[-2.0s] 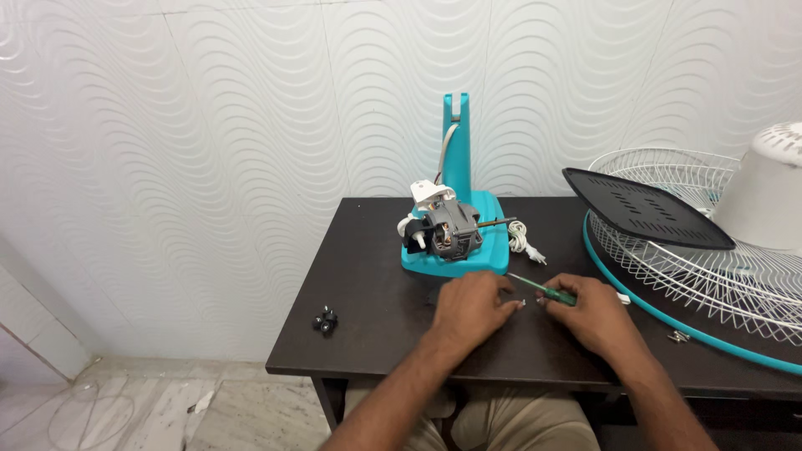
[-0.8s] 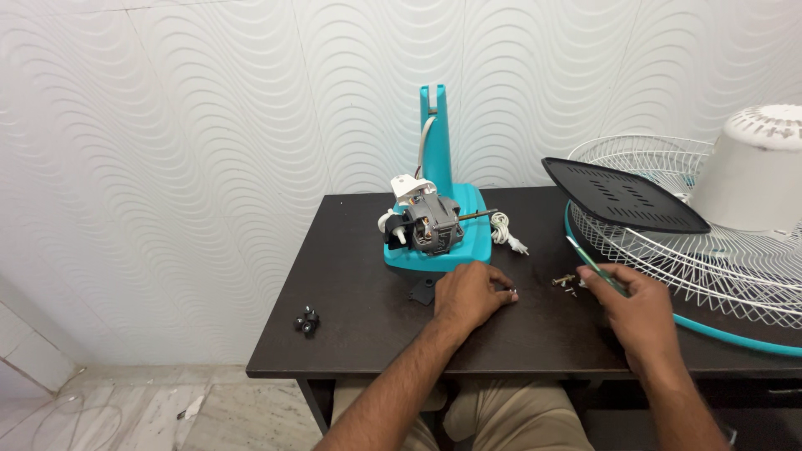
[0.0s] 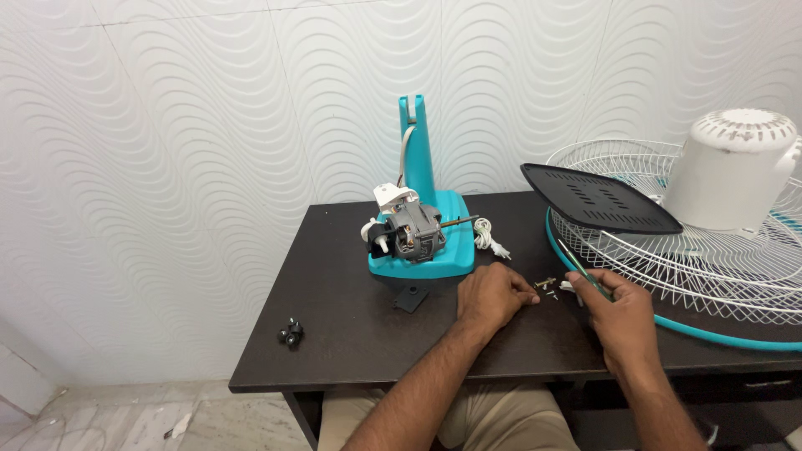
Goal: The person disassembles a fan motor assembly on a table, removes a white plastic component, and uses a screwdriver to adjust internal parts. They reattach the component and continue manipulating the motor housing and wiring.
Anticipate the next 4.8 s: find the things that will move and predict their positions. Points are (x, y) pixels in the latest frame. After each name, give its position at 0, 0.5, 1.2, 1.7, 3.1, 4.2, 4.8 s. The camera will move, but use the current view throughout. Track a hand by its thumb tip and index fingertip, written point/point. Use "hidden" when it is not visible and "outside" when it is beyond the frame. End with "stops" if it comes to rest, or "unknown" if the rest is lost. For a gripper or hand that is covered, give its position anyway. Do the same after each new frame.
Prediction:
green screwdriver: (586, 274) (583, 275) (585, 275) (585, 277) (584, 278) (581, 280) (437, 255)
grey fan motor assembly: (412, 233) (412, 233) (412, 233) (412, 233) (411, 234) (406, 245) (388, 253)
white plastic gear shaft: (381, 243) (381, 243) (381, 243) (381, 243) (381, 243) (376, 239) (360, 231)
small black cover plate: (411, 298) (411, 298) (411, 298) (418, 303) (534, 321) stops
left hand: (539, 301)/(533, 295) (537, 304)/(531, 294) (533, 298)/(521, 279) (412, 317)/(411, 301) (398, 253)/(367, 223) (384, 245)/(367, 219) (365, 242)/(361, 209)
right hand: (573, 277)/(569, 279) (570, 277)/(566, 278) (570, 279)/(569, 280) (569, 281)/(569, 281) (570, 283)/(568, 286) (567, 283)/(565, 291) (411, 293)/(434, 268)

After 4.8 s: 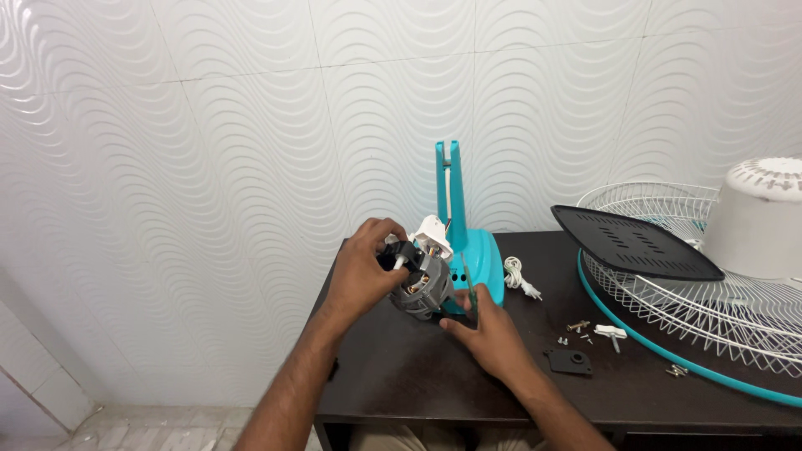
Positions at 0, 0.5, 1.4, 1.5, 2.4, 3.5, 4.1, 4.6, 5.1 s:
green screwdriver: (470, 288) (470, 278) (485, 268) (487, 263) (484, 277) (513, 273) (478, 272) (501, 289) (521, 332)
grey fan motor assembly: (422, 283) (424, 273) (437, 266) (439, 262) (439, 269) (440, 284) (405, 273) stops
white plastic gear shaft: (400, 262) (417, 248) (446, 244) (452, 237) (478, 267) hidden (457, 354) (457, 354) (517, 350)
left hand: (404, 272)/(402, 241) (415, 257)/(419, 229) (449, 292)/(419, 247) (451, 289)/(422, 248) (457, 302)/(412, 245) (442, 314)/(423, 252) (426, 295)/(386, 247) stops
right hand: (443, 324)/(467, 300) (427, 306)/(457, 289) (449, 286)/(467, 275) (450, 284)/(467, 275) (453, 296)/(461, 278) (474, 291)/(499, 292) (443, 290)/(467, 294) (474, 300)/(471, 300) (528, 358)/(541, 350)

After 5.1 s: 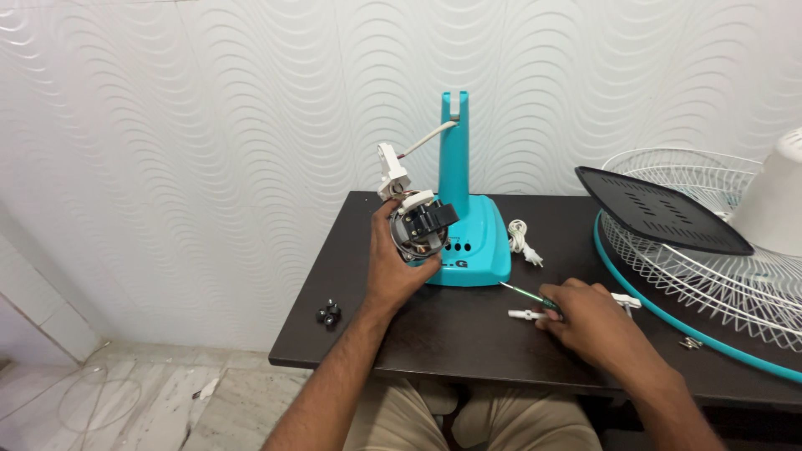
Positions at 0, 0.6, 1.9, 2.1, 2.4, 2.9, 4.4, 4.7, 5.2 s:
green screwdriver: (534, 297) (516, 203) (469, 173) (470, 164) (472, 168) (468, 163) (445, 176) (456, 172) (447, 187)
grey fan motor assembly: (420, 227) (415, 215) (404, 208) (406, 203) (402, 199) (405, 201) stops
white plastic gear shaft: (531, 314) (472, 220) (430, 207) (432, 201) (430, 202) (424, 198) stops
left hand: (439, 252)/(397, 198) (440, 240)/(390, 191) (430, 228)/(385, 188) (428, 225)/(386, 189) (421, 217)/(385, 189) (422, 219)/(385, 190) (436, 225)/(388, 188) stops
right hand: (540, 323)/(554, 316) (476, 223)/(507, 231) (440, 184)/(439, 202) (444, 174)/(444, 197) (442, 180)/(464, 202) (434, 176)/(461, 201) (432, 185)/(457, 200) (417, 193)/(454, 202) (415, 206)/(440, 187)

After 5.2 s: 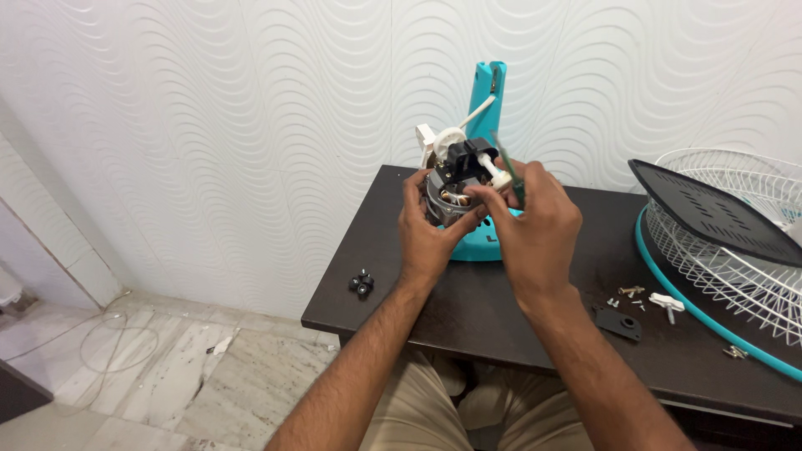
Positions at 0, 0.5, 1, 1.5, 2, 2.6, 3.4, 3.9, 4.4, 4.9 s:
green screwdriver: (510, 169) (539, 178) (518, 174) (534, 167) (514, 164) (519, 159) (516, 155) (534, 151) (559, 174) (561, 170)
right hand: (473, 186)/(503, 169) (488, 184)/(522, 177) (484, 184)/(515, 177) (500, 181)/(524, 186) (496, 167)/(518, 195) (487, 183)/(522, 199) (492, 165)/(519, 190) (493, 168)/(527, 197) (515, 181)/(524, 193) (516, 181)/(525, 193)

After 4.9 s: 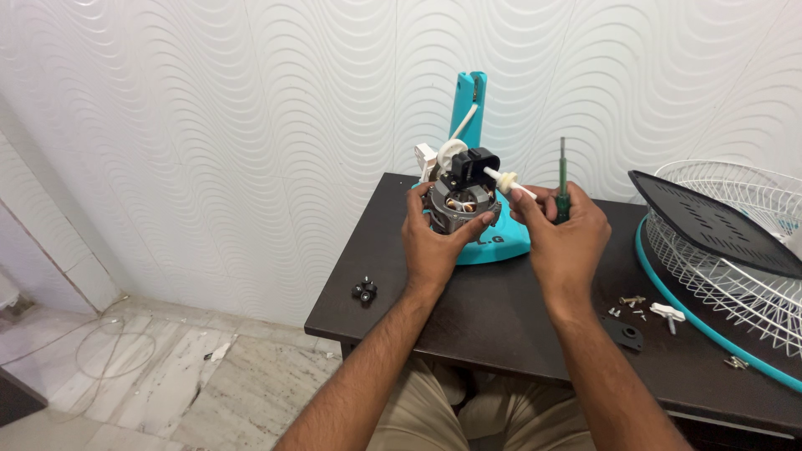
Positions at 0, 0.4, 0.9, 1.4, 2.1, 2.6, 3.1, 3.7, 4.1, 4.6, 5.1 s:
green screwdriver: (563, 180) (538, 175) (512, 181) (541, 169) (519, 196) (537, 176) (535, 195) (571, 221) (569, 245) (574, 254) (575, 253)
grey fan motor assembly: (461, 195) (460, 197) (466, 199) (469, 202) (467, 202) (469, 203) (469, 202) (479, 212) (481, 221) (483, 225) (473, 217)
white plastic gear shaft: (508, 183) (500, 174) (497, 175) (506, 179) (499, 182) (506, 183) (506, 186) (529, 213) (528, 234) (528, 243) (524, 233)
left hand: (488, 216)/(438, 185) (486, 215)/(438, 184) (495, 222)/(441, 186) (498, 226)/(442, 187) (497, 226)/(442, 187) (499, 227)/(443, 187) (499, 228)/(445, 187) (503, 243)/(456, 187) (497, 247)/(456, 193) (496, 249)/(459, 196) (500, 243)/(450, 194)
right hand: (518, 190)/(527, 202) (507, 181)/(523, 204) (501, 181)/(524, 209) (504, 180)/(533, 199) (507, 196)/(517, 190) (518, 173)/(522, 202) (509, 198)/(519, 190) (536, 220)/(525, 231) (527, 242)/(521, 249) (520, 252)/(521, 252) (523, 249)/(527, 245)

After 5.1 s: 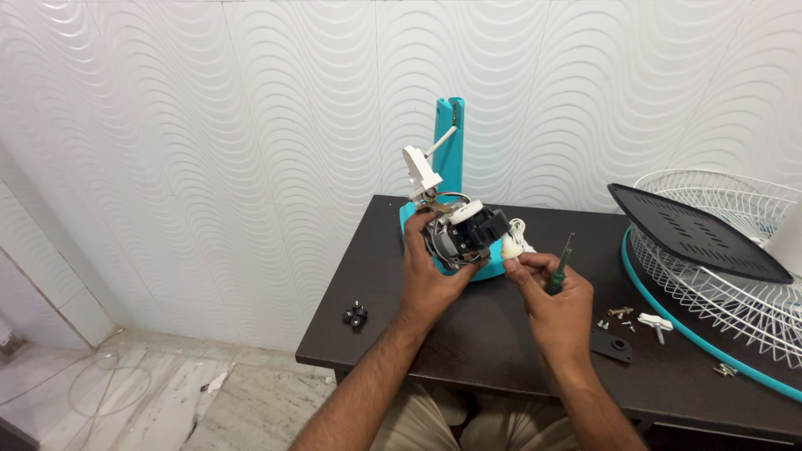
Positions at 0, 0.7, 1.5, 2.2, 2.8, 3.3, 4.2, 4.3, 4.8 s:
green screwdriver: (560, 267) (592, 249) (550, 266) (545, 256) (523, 198) (519, 197) (479, 218) (478, 216) (489, 208)
grey fan motor assembly: (459, 236) (449, 230) (447, 228) (445, 226) (440, 220) (432, 217) (438, 220) (439, 220) (444, 222)
white plastic gear shaft: (510, 249) (518, 253) (528, 270) (513, 266) (487, 219) (477, 201) (466, 198) (466, 197) (467, 204)
left hand: (487, 260)/(435, 214) (480, 254)/(424, 209) (478, 251)/(422, 208) (476, 248)/(420, 206) (471, 242)/(415, 203) (457, 232)/(406, 202) (465, 238)/(416, 203) (465, 238)/(418, 202) (472, 243)/(418, 203)
right hand: (510, 264)/(513, 260) (534, 254)/(528, 251) (536, 252)/(518, 267) (515, 258)/(497, 253) (487, 218)/(504, 213) (478, 199)/(485, 198) (467, 211)/(478, 187) (469, 211)/(484, 198) (465, 203)/(482, 215)

